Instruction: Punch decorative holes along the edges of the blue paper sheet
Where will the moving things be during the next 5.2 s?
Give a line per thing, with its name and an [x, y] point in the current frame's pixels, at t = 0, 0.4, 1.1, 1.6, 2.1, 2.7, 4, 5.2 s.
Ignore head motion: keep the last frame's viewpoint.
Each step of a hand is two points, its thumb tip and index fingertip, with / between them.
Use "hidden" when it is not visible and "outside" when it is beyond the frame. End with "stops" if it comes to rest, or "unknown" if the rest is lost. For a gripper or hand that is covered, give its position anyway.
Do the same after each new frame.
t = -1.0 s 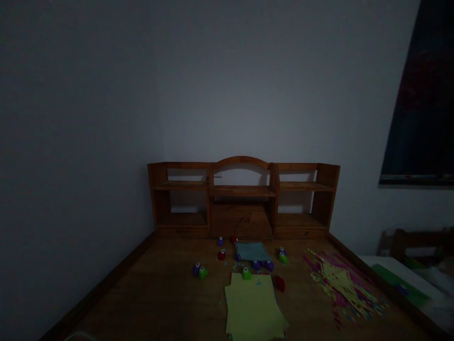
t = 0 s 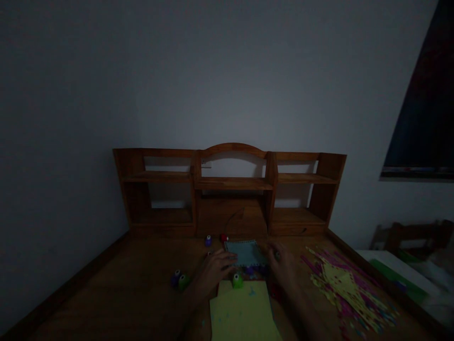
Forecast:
blue paper sheet: [245, 253] [244, 241] [216, 217] [218, 217] [225, 220] [224, 220] [242, 239] [239, 309]
green craft punch: [238, 281] [238, 281] [238, 281] [252, 261] [274, 255] [272, 258] hidden [270, 266]
left hand: [237, 268]/[241, 263] [227, 250]/[228, 247] [203, 238]/[206, 235] [204, 238]/[207, 234] [204, 244]/[208, 234] [205, 242]/[209, 235] [238, 260]/[236, 257] outside
right hand: [272, 249]/[267, 246] [279, 248]/[273, 244] [256, 262]/[255, 255] [252, 263]/[248, 253] [271, 257]/[270, 250] [270, 259]/[266, 255] [255, 256]/[254, 256] outside

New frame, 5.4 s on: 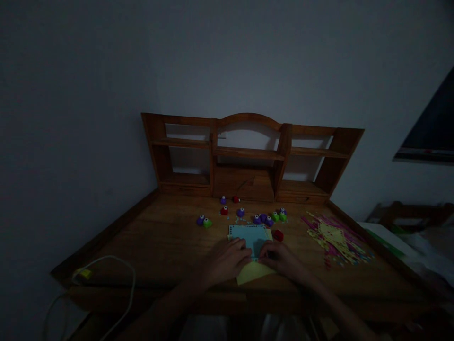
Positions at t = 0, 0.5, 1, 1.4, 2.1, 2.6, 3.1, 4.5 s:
left hand: [250, 261]/[247, 261] [249, 260]/[246, 264] [253, 264]/[247, 259] [252, 265]/[247, 258] [245, 266]/[247, 253] [236, 266]/[245, 254] [232, 252]/[240, 243] [218, 280]/[236, 265]
right hand: [260, 261]/[261, 261] [260, 261]/[261, 260] [259, 261]/[258, 260] [258, 262]/[260, 259] [264, 263]/[266, 253] [270, 264]/[271, 254] [282, 249]/[277, 241] [296, 291]/[277, 268]

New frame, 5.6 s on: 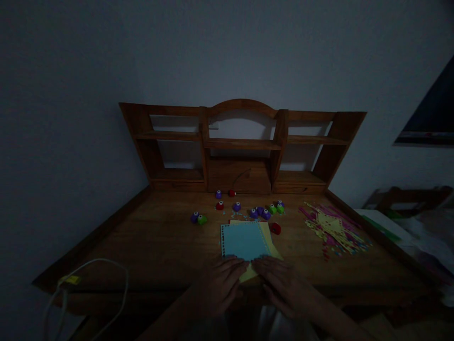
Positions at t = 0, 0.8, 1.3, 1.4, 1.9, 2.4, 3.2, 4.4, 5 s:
blue paper sheet: [244, 242] [245, 240] [251, 231] [251, 232] [247, 228] [249, 231] stops
left hand: [235, 286]/[251, 268] [226, 286]/[242, 266] [248, 275]/[263, 254] [243, 275]/[259, 256] [229, 240]/[233, 234] [226, 245]/[235, 235] [231, 245]/[234, 236] [237, 259]/[236, 237] [238, 260]/[236, 238]
right hand: [272, 288]/[254, 268] [291, 278]/[280, 256] [276, 274]/[263, 256] [276, 274]/[264, 256] [246, 251]/[243, 241] [234, 258]/[235, 254] [239, 262]/[237, 254] [243, 258]/[242, 251] [245, 261]/[245, 257]

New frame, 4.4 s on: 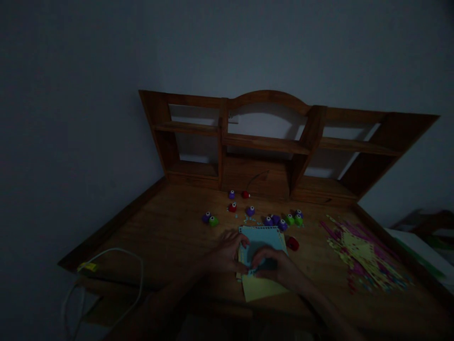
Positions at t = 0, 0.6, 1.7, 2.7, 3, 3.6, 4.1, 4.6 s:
blue punched paper strip: hidden hidden [255, 270] [259, 269] [261, 273] [263, 269] [262, 278] [264, 272]
left hand: [248, 274]/[249, 248] [250, 276]/[248, 249] [247, 273]/[248, 248] [250, 275]/[248, 249] [250, 274]/[248, 250] [249, 273]/[247, 250] [251, 277]/[247, 250] [249, 273]/[256, 258]
right hand: [256, 276]/[255, 267] [258, 281]/[258, 274] [264, 281]/[261, 267] [271, 283]/[266, 271] [269, 277]/[268, 273] [275, 281]/[269, 269] [277, 282]/[275, 278] [279, 280]/[274, 268]

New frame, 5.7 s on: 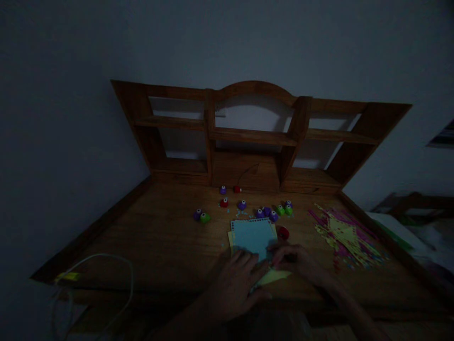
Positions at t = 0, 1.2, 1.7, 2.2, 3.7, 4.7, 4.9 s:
blue punched paper strip: [270, 268] [273, 279] [323, 262] [368, 246] [364, 243] stops
left hand: [270, 298]/[274, 264] [270, 301]/[271, 264] [265, 299]/[269, 272] [257, 278]/[258, 255] [244, 266]/[249, 268] [253, 259]/[251, 264] [252, 259]/[251, 263]
right hand: [276, 268]/[275, 266] [293, 274]/[292, 271] unknown

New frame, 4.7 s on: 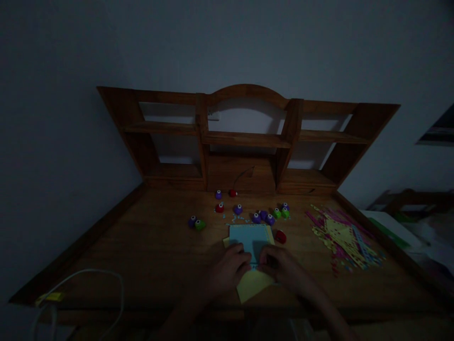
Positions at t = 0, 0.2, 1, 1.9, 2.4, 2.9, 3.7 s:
right hand: [262, 268]/[264, 267] [262, 269]/[263, 267] [260, 269]/[258, 262] [259, 273]/[262, 261] [275, 272]/[279, 259] [290, 270]/[280, 257] [278, 296]/[265, 285]

